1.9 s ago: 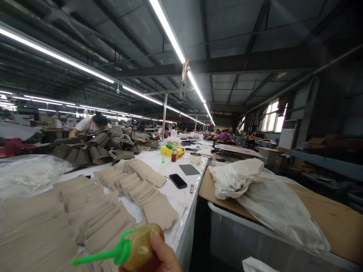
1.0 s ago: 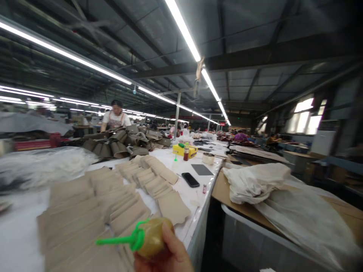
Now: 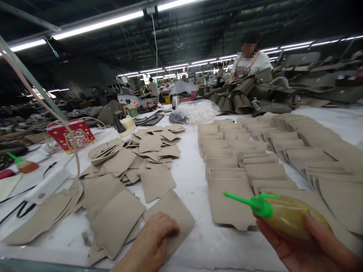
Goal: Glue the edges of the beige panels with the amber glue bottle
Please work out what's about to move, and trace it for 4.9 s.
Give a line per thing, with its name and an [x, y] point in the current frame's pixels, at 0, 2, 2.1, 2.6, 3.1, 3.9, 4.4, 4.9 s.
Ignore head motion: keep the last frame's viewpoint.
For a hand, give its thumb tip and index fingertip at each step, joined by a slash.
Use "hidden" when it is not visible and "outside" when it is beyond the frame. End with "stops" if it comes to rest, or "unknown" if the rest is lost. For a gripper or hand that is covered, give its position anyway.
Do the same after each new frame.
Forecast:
amber glue bottle with green nozzle: [289, 217] hidden [224, 210] [215, 211] [218, 210] [214, 233] [213, 240] [214, 233]
beige panel: [169, 221] [161, 211] stops
left hand: [167, 241]/[182, 233] [171, 212]/[187, 201] [171, 211]/[186, 202] [172, 212]/[185, 206] [174, 214]/[185, 206] [175, 213]/[186, 202] stops

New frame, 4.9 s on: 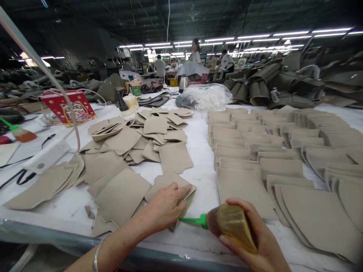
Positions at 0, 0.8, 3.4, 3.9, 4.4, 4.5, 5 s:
amber glue bottle with green nozzle: [229, 224] [239, 214] hidden [280, 208] [239, 193] [234, 190] [231, 192]
beige panel: [171, 196] [178, 196] [253, 202] stops
beige panel: [175, 157] [175, 157] [176, 198] [168, 190] stops
left hand: [184, 199]/[194, 188] [185, 198]/[195, 188] [187, 199]/[184, 185] [186, 198]/[188, 186] [181, 191]/[190, 182] [181, 192]/[190, 182] [183, 193]/[191, 187]
right hand: [225, 227]/[231, 204] [234, 218]/[240, 196] unknown

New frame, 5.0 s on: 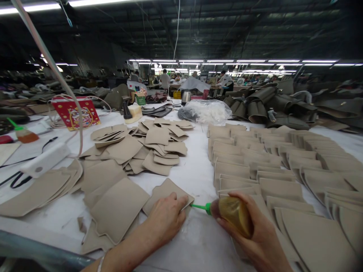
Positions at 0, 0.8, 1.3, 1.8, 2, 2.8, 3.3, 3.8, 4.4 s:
amber glue bottle with green nozzle: [231, 212] [230, 222] [230, 234] [228, 241] [226, 238] [231, 228] [233, 218] [233, 218] [231, 245]
right hand: [223, 214]/[230, 196] [224, 222]/[230, 203] [223, 237]/[229, 215] [221, 242]/[227, 218] [220, 245]/[227, 218] [224, 231]/[231, 211] [225, 220]/[232, 202] [226, 219]/[233, 200] [224, 247]/[230, 223]

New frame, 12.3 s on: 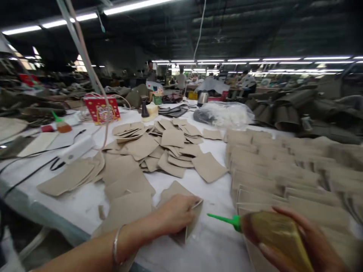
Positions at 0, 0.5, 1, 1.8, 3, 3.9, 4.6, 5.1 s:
amber glue bottle with green nozzle: hidden [248, 217] [248, 215] [249, 218] [249, 246] stops

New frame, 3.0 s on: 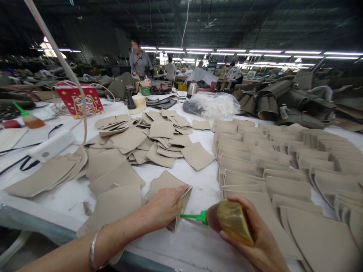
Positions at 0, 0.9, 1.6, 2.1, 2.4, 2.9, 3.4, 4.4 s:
amber glue bottle with green nozzle: [229, 220] [227, 219] [228, 219] [228, 218] [227, 226] [228, 215] [231, 205] [236, 199]
right hand: [223, 221]/[230, 198] [219, 227]/[227, 203] [221, 228]/[229, 202] [221, 225]/[229, 199] [220, 234]/[227, 205] [222, 218]/[229, 195] [224, 215]/[232, 193] [227, 202]/[236, 185]

